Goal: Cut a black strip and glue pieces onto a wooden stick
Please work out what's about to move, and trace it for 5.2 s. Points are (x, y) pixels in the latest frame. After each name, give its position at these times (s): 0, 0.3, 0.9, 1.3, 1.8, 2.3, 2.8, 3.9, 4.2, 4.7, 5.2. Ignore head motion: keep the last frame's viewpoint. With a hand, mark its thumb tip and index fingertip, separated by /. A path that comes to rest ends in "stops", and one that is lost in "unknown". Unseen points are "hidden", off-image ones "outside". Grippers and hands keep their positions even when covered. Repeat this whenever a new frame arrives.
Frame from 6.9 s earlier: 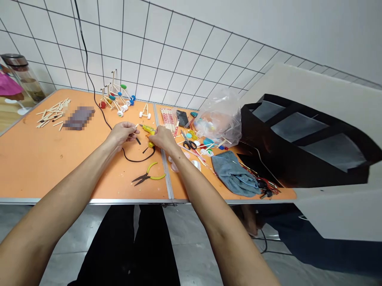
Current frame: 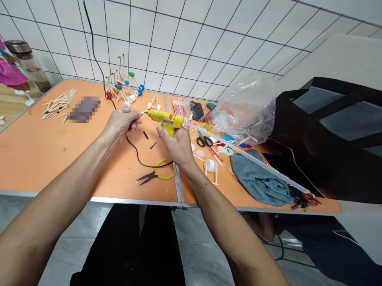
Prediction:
yellow hot glue gun: (167, 121) (167, 121) (167, 121) (168, 120) (169, 120) (170, 121) (169, 120) (170, 119) (170, 119) (161, 131) (160, 125)
right hand: (155, 124)/(157, 132) (154, 124)/(157, 132) (155, 124)/(157, 132) (155, 123)/(159, 133) (155, 123)/(161, 133) (156, 123)/(161, 131) (156, 124)/(157, 128) (158, 123)/(159, 128) (159, 122)/(159, 128) (166, 131)/(170, 139) (150, 134)/(148, 136)

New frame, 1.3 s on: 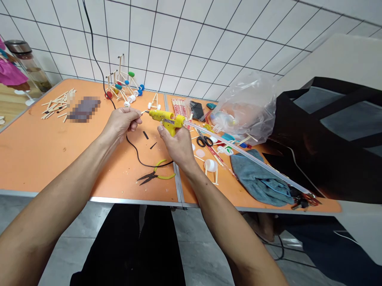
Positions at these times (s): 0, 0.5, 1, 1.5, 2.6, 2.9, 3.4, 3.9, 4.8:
yellow hot glue gun: (168, 120) (169, 120) (170, 120) (169, 119) (170, 119) (170, 119) (161, 131) (160, 125) (160, 125)
short black strip piece: (146, 135) (146, 135) (146, 135) (146, 135) (146, 135) (146, 135) (146, 135) (144, 133) (146, 127)
right hand: (155, 123)/(159, 133) (155, 123)/(161, 133) (156, 123)/(161, 131) (156, 123)/(157, 128) (158, 123)/(159, 128) (159, 122)/(160, 128) (167, 130)/(170, 138) (150, 134)/(148, 136) (153, 123)/(149, 126)

